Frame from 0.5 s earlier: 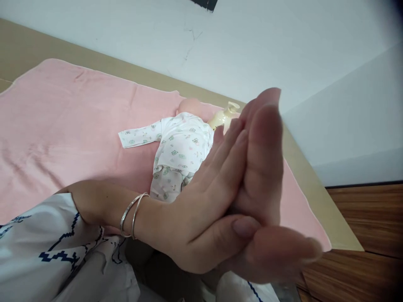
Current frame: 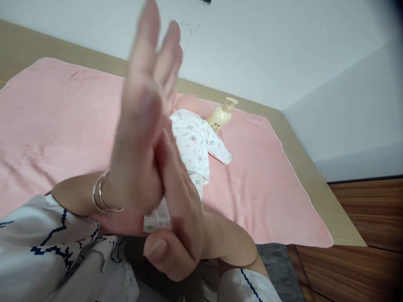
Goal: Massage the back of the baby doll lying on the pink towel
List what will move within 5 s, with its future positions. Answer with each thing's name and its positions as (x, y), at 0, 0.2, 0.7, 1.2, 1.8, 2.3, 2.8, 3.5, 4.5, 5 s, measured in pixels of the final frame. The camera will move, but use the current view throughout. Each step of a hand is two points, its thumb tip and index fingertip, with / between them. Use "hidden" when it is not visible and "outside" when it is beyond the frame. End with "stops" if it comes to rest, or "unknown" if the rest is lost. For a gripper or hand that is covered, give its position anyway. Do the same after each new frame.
baby doll in white patterned pajamas: (188, 153) (188, 153) (180, 158) stops
left hand: (122, 82)/outside (128, 54)/(152, 7) (176, 106)/(179, 109) (179, 117)/(183, 115) (179, 118)/(185, 116) (181, 120)/(187, 117) (181, 125)/(185, 116) (182, 126)/(185, 118) (183, 126)/(185, 123) (183, 125)/(186, 122)

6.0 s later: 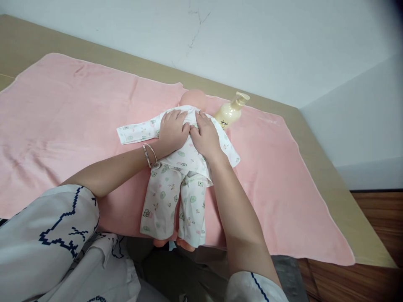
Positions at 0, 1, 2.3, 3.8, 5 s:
right hand: (193, 126)/(193, 112) (192, 128)/(190, 118) (194, 127)/(196, 127) (195, 126)/(196, 117) (196, 127)/(191, 125)

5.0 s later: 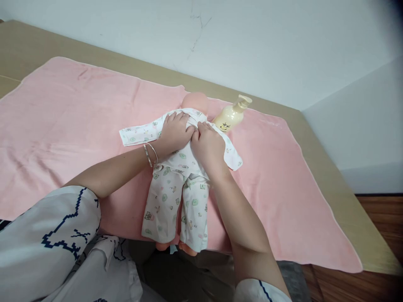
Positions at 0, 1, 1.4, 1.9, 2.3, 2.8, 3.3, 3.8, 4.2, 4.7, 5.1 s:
left hand: (189, 126)/(191, 119) (188, 126)/(192, 117) (188, 126)/(192, 117) (189, 126)/(193, 118) (190, 130)/(195, 121) (189, 127)/(191, 127) (194, 129)/(195, 125) (192, 130)/(196, 124) (191, 131)/(196, 130) (188, 124)/(194, 117) (187, 120)/(193, 116)
right hand: (198, 129)/(193, 127) (198, 127)/(194, 118) unknown

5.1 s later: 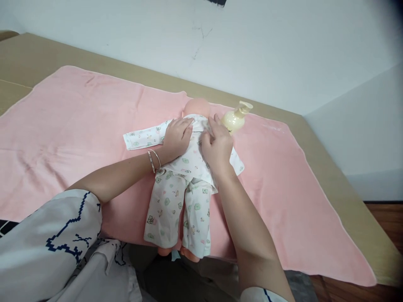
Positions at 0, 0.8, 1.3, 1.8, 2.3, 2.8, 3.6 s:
baby doll in white patterned pajamas: (187, 164) (187, 165) (187, 166) (188, 165) (196, 166) (193, 165) (193, 165)
left hand: (190, 125)/(195, 121) (188, 130)/(192, 123) (188, 130)/(193, 124) (186, 129)/(193, 123) (206, 115)/(213, 109) (233, 71)/(244, 84) (197, 104)/(205, 103)
right hand: (206, 132)/(205, 117) (204, 131)/(206, 113) (194, 135)/(193, 122) (194, 124)/(191, 131) (233, 112)/(228, 98) (244, 110)/(241, 97) (224, 120)/(238, 98)

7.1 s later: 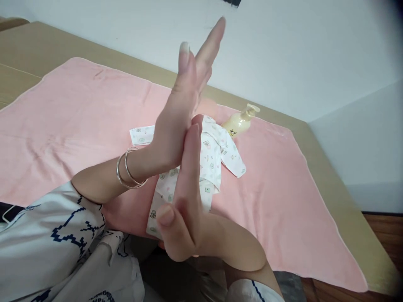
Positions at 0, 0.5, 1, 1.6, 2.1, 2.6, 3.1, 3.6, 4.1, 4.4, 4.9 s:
baby doll in white patterned pajamas: (203, 166) (203, 166) (203, 166) (192, 163) stops
left hand: (208, 70)/(231, 66) (281, 207)/(325, 120) unknown

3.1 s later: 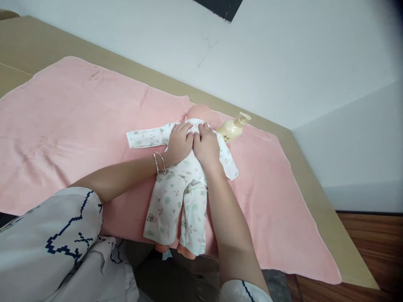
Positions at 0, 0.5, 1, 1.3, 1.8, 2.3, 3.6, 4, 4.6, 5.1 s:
left hand: (190, 132)/(195, 127) (193, 140)/(198, 133) (192, 139)/(196, 129) (191, 136)/(196, 128) (195, 140)/(196, 133) (193, 135)/(195, 127) (191, 130)/(192, 127) (195, 143)/(194, 137) (200, 142)/(201, 133) (194, 134)/(198, 126)
right hand: (197, 133)/(197, 125) (198, 135)/(199, 125) (199, 138)/(199, 127) (199, 140)/(202, 131) (201, 138)/(201, 128) (199, 138)/(200, 127) (198, 143)/(196, 133) (200, 138)/(202, 126) (202, 133)/(202, 125) (199, 139)/(199, 128)

